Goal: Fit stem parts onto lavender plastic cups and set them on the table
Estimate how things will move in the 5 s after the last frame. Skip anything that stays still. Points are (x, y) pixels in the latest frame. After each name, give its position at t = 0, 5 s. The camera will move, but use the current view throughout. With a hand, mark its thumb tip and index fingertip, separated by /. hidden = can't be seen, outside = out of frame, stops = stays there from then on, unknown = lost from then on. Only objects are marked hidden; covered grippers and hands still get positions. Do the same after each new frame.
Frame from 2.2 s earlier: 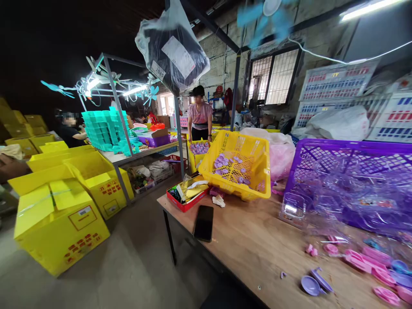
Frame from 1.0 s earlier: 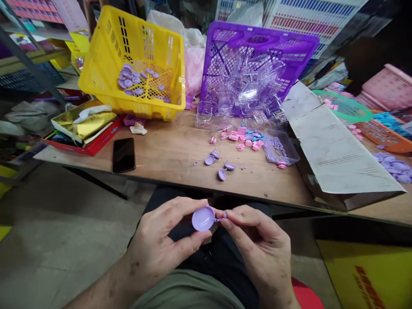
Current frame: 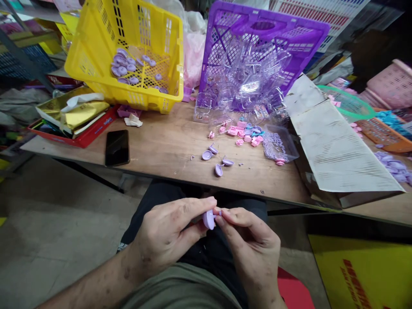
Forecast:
lavender plastic cup: (209, 220) (233, 170)
left hand: (208, 221)/(219, 204) (166, 252)/(165, 215)
right hand: (216, 218)/(221, 217) (168, 223)/(176, 217)

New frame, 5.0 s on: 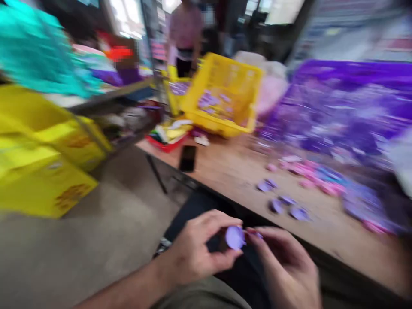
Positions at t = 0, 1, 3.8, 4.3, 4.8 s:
lavender plastic cup: (235, 238) (241, 256) (320, 205) stops
small lavender stem: (256, 235) (283, 263) hidden hidden hidden
left hand: (247, 260)/(251, 228) (265, 266)/(270, 242) unknown
right hand: (252, 237)/(254, 235) (284, 264)/(284, 271) (390, 204)/(380, 214) unknown

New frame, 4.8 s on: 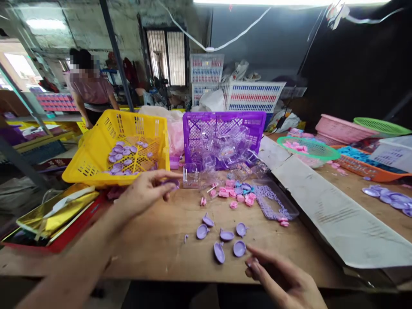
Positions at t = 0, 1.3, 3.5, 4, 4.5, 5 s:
lavender plastic cup: (170, 183) (204, 302) (240, 226) stops
lavender plastic cup: hidden hidden hidden hidden (162, 174) (199, 304)
small lavender stem: (254, 264) outside hidden hidden hidden hidden
small lavender stem: hidden hidden hidden (270, 230) (251, 257) (222, 306)
left hand: (178, 183)/(179, 177) outside (159, 170)/(156, 168) unknown
right hand: (248, 265)/(244, 252) outside (267, 196)/(265, 198) (271, 227)/(270, 224) (253, 255)/(251, 253) outside/(226, 306)

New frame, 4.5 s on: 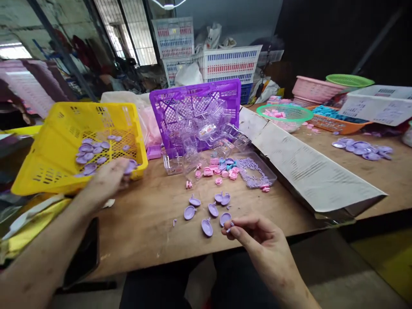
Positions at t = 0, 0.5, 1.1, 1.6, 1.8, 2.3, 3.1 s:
lavender plastic cup: (129, 167) (181, 284) (185, 281) (201, 267) stops
small lavender stem: (229, 229) (197, 284) (198, 284) (207, 277) (214, 274) (211, 271) (208, 267)
left hand: (145, 172)/(144, 183) (183, 273)/(189, 281) (188, 269)/(191, 286) (196, 259)/(201, 272) (195, 259)/(205, 272) (201, 256)/(208, 273) (201, 258)/(202, 269)
right hand: (230, 228)/(230, 225) (202, 287)/(198, 285) (209, 289)/(198, 293) (220, 286)/(208, 287) (225, 285)/(218, 285) (218, 279)/(215, 279) (211, 266)/(208, 270)

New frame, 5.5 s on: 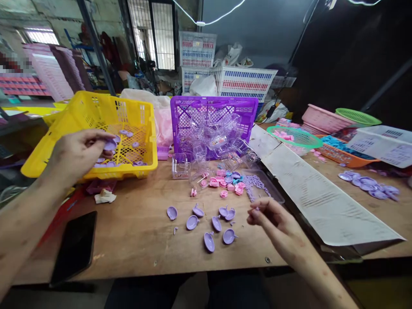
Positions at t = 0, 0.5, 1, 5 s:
lavender plastic cup: (109, 146) (183, 259) (183, 269) (205, 240)
small lavender stem: (254, 209) (208, 256) (199, 267) hidden
left hand: (107, 145)/(113, 139) (189, 268)/(193, 245) (193, 280)/(190, 258) (193, 304)/(200, 289)
right hand: (251, 209)/(249, 209) (204, 261)/(208, 268) (197, 267)/(200, 282) unknown

